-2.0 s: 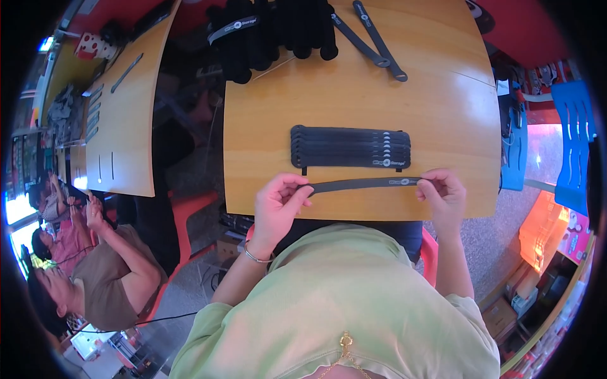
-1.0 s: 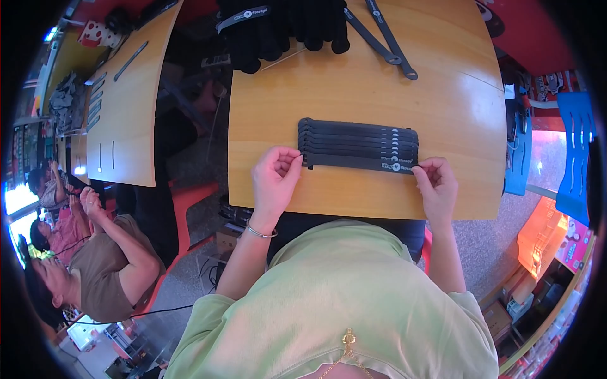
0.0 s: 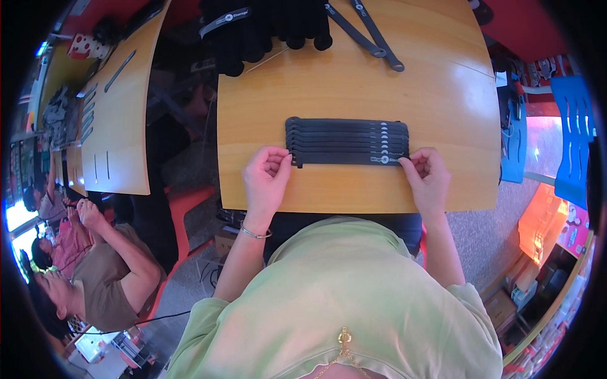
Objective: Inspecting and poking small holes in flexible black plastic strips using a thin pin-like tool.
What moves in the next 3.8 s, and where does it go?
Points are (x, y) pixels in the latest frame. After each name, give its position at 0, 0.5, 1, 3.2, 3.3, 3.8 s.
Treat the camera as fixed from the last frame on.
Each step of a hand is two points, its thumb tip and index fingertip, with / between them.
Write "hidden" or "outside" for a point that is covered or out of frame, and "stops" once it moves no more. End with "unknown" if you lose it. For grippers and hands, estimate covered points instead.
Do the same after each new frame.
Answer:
black strip with white logo: (377, 33) (377, 33) (377, 33) (393, 181) (376, 178) (351, 170)
right hand: (406, 157)/(416, 155) (405, 156)/(417, 155) (405, 155)/(416, 154) (398, 174)/(402, 165) (411, 172)/(415, 165) (409, 171)/(406, 159)

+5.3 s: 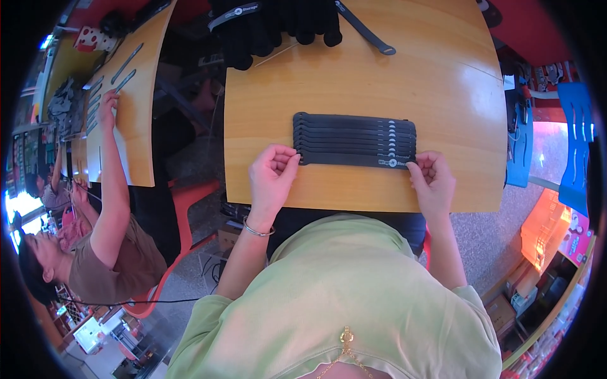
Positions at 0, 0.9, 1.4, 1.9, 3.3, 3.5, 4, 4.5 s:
black strip with white logo: (362, 29) (362, 29) (362, 29) (362, 29) (362, 29) (359, 22) (416, 68) (382, 167)
right hand: (414, 162)/(421, 157) (411, 159)/(425, 149) (411, 159)/(423, 147) (411, 160)/(422, 147) (397, 30)/(402, 21) (366, 30)/(378, 18) (412, 88)/(412, 84) (401, 162)/(406, 156)

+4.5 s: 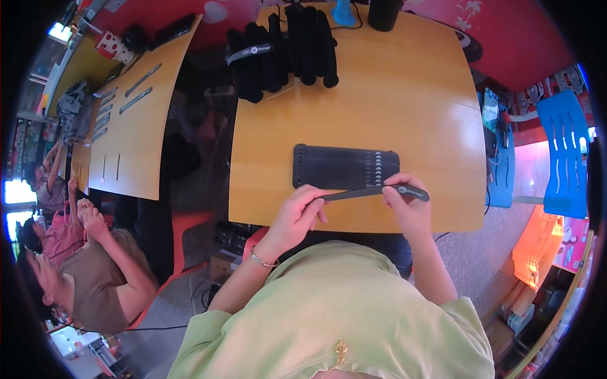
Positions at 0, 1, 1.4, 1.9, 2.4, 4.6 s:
black strip with white logo: (370, 191) (348, 197) (348, 192) stops
left hand: (323, 200)/(331, 194) (295, 195)/(301, 184) (298, 188)/(296, 183) stops
right hand: (387, 186)/(390, 181) (402, 198)/(406, 192) (403, 195)/(407, 191) (402, 194)/(406, 191) (402, 194)/(406, 191) (398, 190)/(405, 188)

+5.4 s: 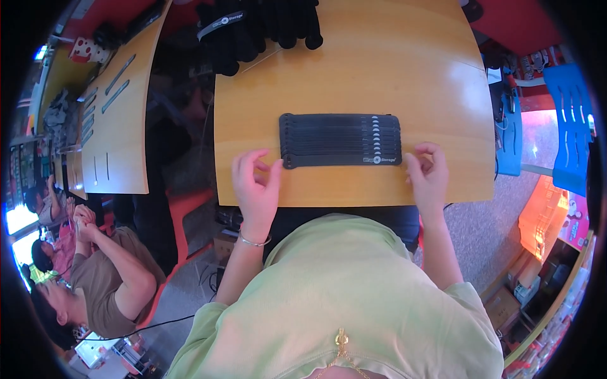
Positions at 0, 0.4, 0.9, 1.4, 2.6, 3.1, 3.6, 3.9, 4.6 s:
sheet of overlapping black strips: (340, 140) (340, 140) (340, 140) (340, 140) (332, 142) (328, 156) (315, 198) (329, 187) (438, 59)
left hand: (278, 161)/(270, 151) (334, 151)/(314, 107) (340, 147)/(329, 107) (329, 149)/(312, 107) (291, 175)/(263, 145) (289, 173)/(262, 144) (228, 171)/(258, 146) (257, 176)/(283, 158) (405, 39)/(401, 37)
right hand: (409, 156)/(420, 144) (349, 151)/(361, 105) (329, 154)/(341, 105) (357, 143)/(372, 104) (391, 108)/(405, 121) (378, 118)/(404, 127) (394, 162)/(416, 164) (422, 132)/(429, 144) (475, 52)/(474, 55)

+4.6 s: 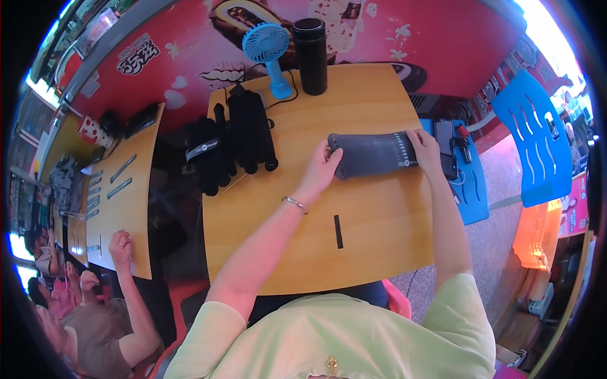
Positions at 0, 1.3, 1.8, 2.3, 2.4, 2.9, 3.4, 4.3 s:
sheet of overlapping black strips: (374, 153) (384, 143) stops
black strip bundle with white logo: (202, 150) (202, 150) (202, 150) (205, 150) (205, 150) (205, 135) hidden hidden
left hand: (342, 147)/(341, 143) (368, 175)/(367, 151) (371, 176)/(370, 152) (218, 156)/(212, 147) (211, 146)/(204, 136) (205, 134)/(203, 133) (193, 164)/(187, 163) (192, 123)/(193, 123)
right hand: (411, 130)/(412, 131) (389, 151)/(397, 128) (398, 141)/(414, 123) (325, 167)/(321, 151) (283, 166)/(277, 150) (227, 138)/(218, 123) (206, 154)/(203, 135) (209, 154)/(207, 131)

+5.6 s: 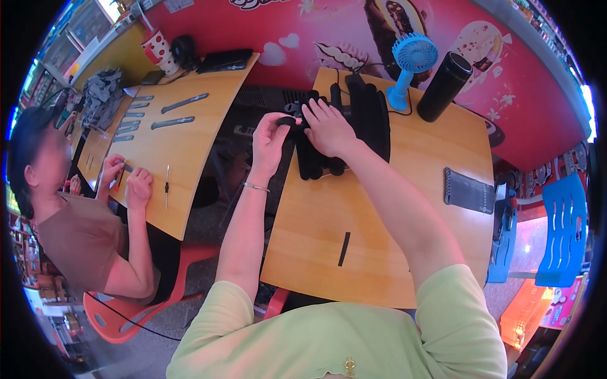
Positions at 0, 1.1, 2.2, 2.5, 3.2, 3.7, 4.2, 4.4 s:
bundle of black strips: (300, 140) (297, 150) (299, 155) (298, 142) (269, 168) (236, 238) (261, 277) (278, 300)
black strip bundle with white logo: hidden hidden hidden hidden hidden (310, 119) (323, 144) (323, 144)
left hand: (291, 122)/(291, 115) (290, 130)/(291, 124) (297, 137)/(296, 128) (291, 126)/(286, 112) (257, 144)/(256, 133) (211, 195)/(225, 186) (219, 238)/(254, 222) (246, 263)/(283, 241)

